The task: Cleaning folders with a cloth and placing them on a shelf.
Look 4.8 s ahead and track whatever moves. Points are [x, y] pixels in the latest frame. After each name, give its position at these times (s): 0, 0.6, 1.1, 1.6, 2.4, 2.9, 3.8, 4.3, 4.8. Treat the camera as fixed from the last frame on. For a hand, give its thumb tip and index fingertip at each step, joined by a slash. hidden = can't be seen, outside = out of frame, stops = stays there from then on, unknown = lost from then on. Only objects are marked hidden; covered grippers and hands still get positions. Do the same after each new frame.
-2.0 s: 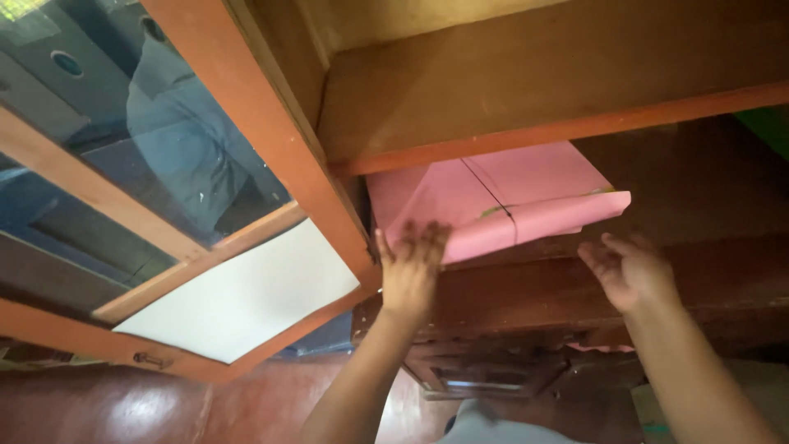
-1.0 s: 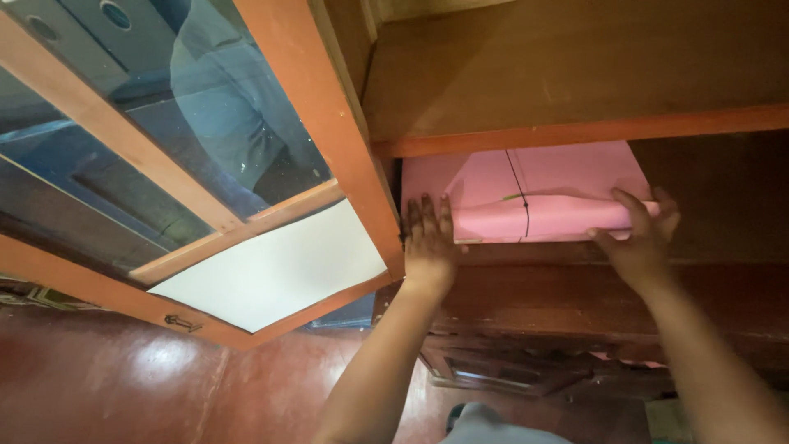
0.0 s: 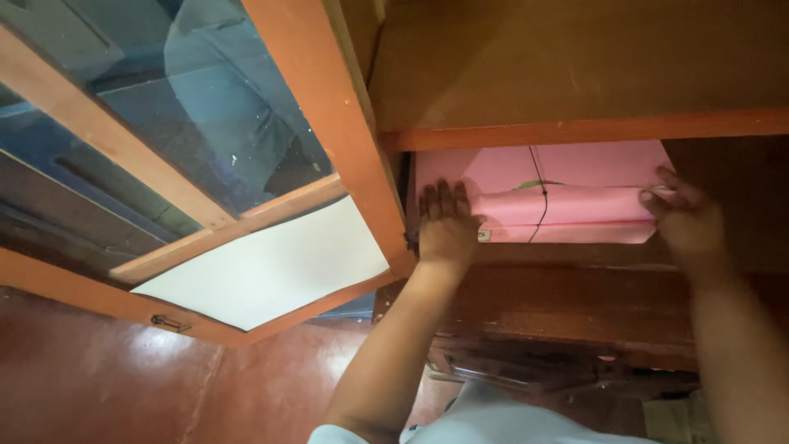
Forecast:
pink folder tied with black string: [540, 183] [537, 181] [570, 177] stops
left hand: [480, 216]/[455, 183] [482, 216]/[456, 181] [548, 271]/[544, 221] [641, 360]/[664, 311] outside unknown
right hand: [647, 201]/[657, 181] [629, 204]/[649, 171] [601, 259]/[610, 229] [683, 353]/[692, 328] outside unknown

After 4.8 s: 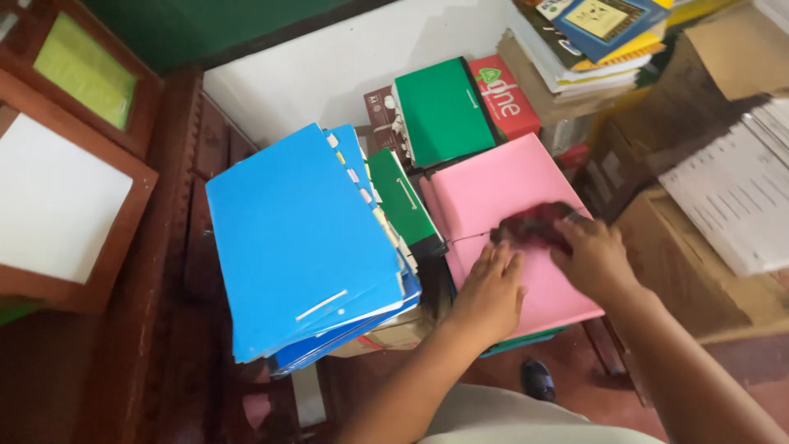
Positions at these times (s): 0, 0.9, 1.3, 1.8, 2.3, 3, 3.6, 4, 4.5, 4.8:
red and black plaid cloth: [538, 227] [504, 192] [480, 182] [541, 176] [514, 166] [547, 234] [528, 307] [595, 252] [591, 272] [573, 226]
left hand: [522, 290]/[518, 255] [541, 261]/[494, 241] [535, 270]/[487, 252] [531, 270]/[480, 249] [539, 276]/[485, 252] [519, 280]/[482, 252] [492, 251]/[468, 248] [526, 266]/[487, 249] [549, 238]/[518, 212] [549, 230]/[518, 205]
right hand: [558, 251]/[561, 224] [486, 209]/[480, 189] [460, 197]/[454, 177] [519, 194]/[526, 164] [508, 186]/[501, 164] [548, 258]/[528, 234] [502, 346]/[487, 321] [593, 277]/[585, 248] [609, 295]/[593, 260] [585, 237]/[586, 205]

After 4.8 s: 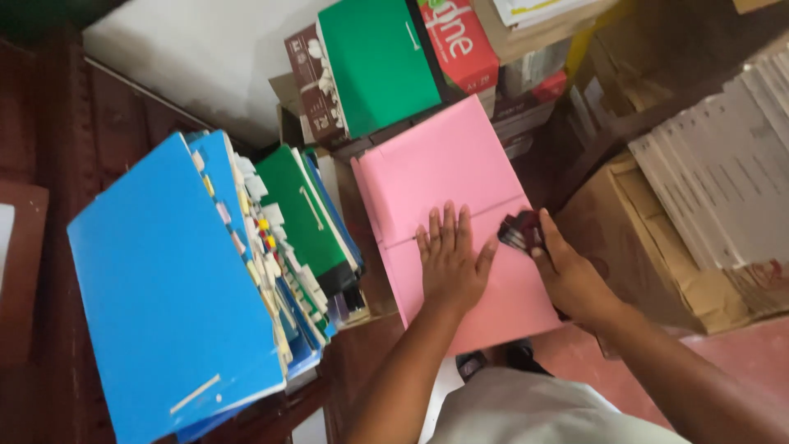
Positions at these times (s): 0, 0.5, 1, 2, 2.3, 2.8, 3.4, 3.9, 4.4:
red and black plaid cloth: [524, 232] [464, 128] [422, 163] [425, 280] [495, 290] [488, 309] [417, 285] [162, 321] [176, 318]
left hand: [495, 243]/[463, 209] [490, 248]/[457, 213] [487, 253]/[458, 219] [386, 346]/[374, 312] [436, 355]/[407, 315] [441, 368]/[419, 318] outside/[308, 401] outside outside
right hand: [534, 254]/[539, 211] [466, 141]/[475, 107] [405, 172]/[399, 152] [403, 346]/[390, 326] [470, 341]/[447, 311] [449, 378]/[442, 339] [411, 342]/[417, 302] [130, 421]/[111, 426] [221, 388]/[187, 382]

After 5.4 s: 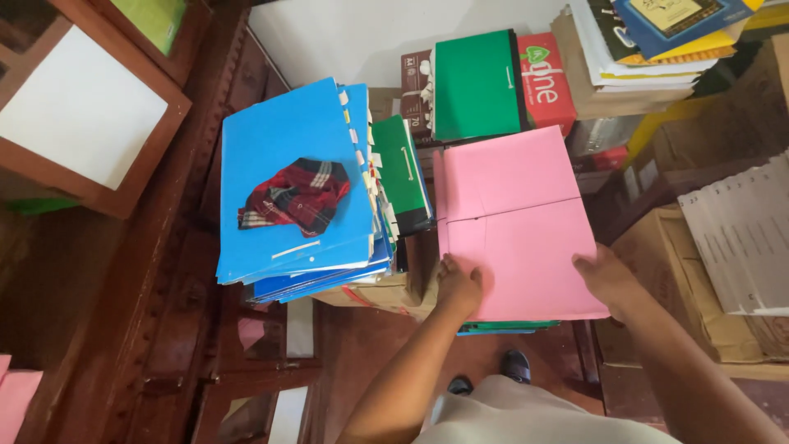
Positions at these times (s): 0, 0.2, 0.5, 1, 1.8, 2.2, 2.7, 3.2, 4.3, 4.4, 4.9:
pink tied folder labelled 5.8 to 5.10: [518, 216] [516, 216] [524, 228] [542, 267] [551, 310] [547, 349] [559, 422] outside outside outside outside
left hand: [478, 270]/[445, 257] [480, 269]/[447, 257] [485, 274]/[452, 267] [473, 287]/[459, 299] [478, 316]/[468, 333] [476, 351]/[461, 367] outside outside outside outside outside
right hand: [572, 259]/[586, 249] [574, 253]/[588, 254] [583, 270]/[596, 269] [618, 294]/[627, 310] [626, 328]/[626, 330] [616, 375]/[623, 363] outside/[628, 442] outside outside outside outside

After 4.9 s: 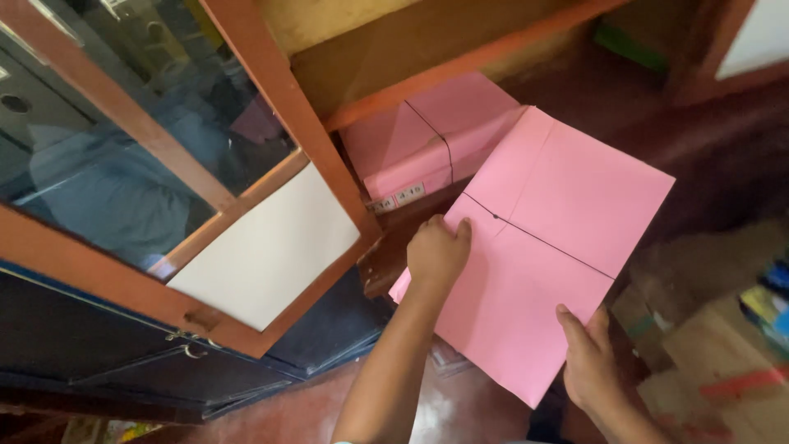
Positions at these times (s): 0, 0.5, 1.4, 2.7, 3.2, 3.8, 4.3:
pink tied folder labelled 5.8 to 5.10: [538, 241] [513, 150] [477, 117] [445, 113] [438, 110] [438, 111] [520, 84]
left hand: [465, 224]/[446, 229] [445, 156]/[428, 169] [496, 206]/[503, 162] [434, 180]/[429, 153] [427, 168]/[421, 143] [420, 161]/[416, 139] [425, 167]/[409, 143]
right hand: [564, 317]/[572, 289] [551, 217]/[538, 203] [511, 191]/[512, 177] [502, 108]/[524, 81] [474, 116]/[494, 82] [471, 118]/[485, 92] [482, 135]/[494, 101]

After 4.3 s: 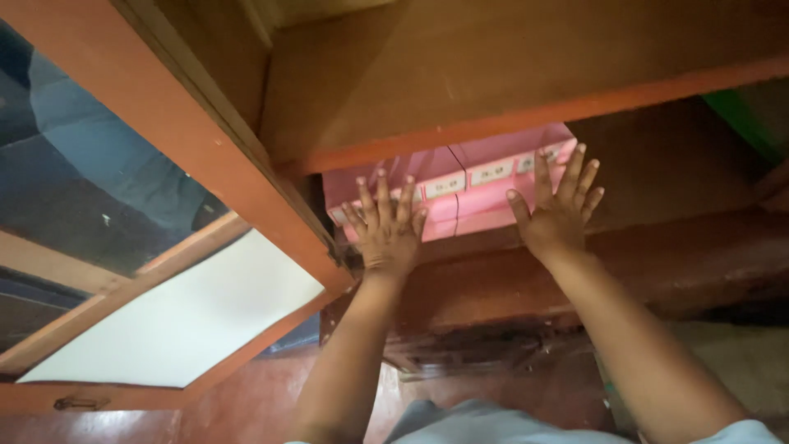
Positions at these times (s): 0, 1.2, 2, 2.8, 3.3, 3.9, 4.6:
left hand: [424, 208]/[410, 176] outside unknown
right hand: [508, 193]/[540, 151] outside outside outside outside unknown

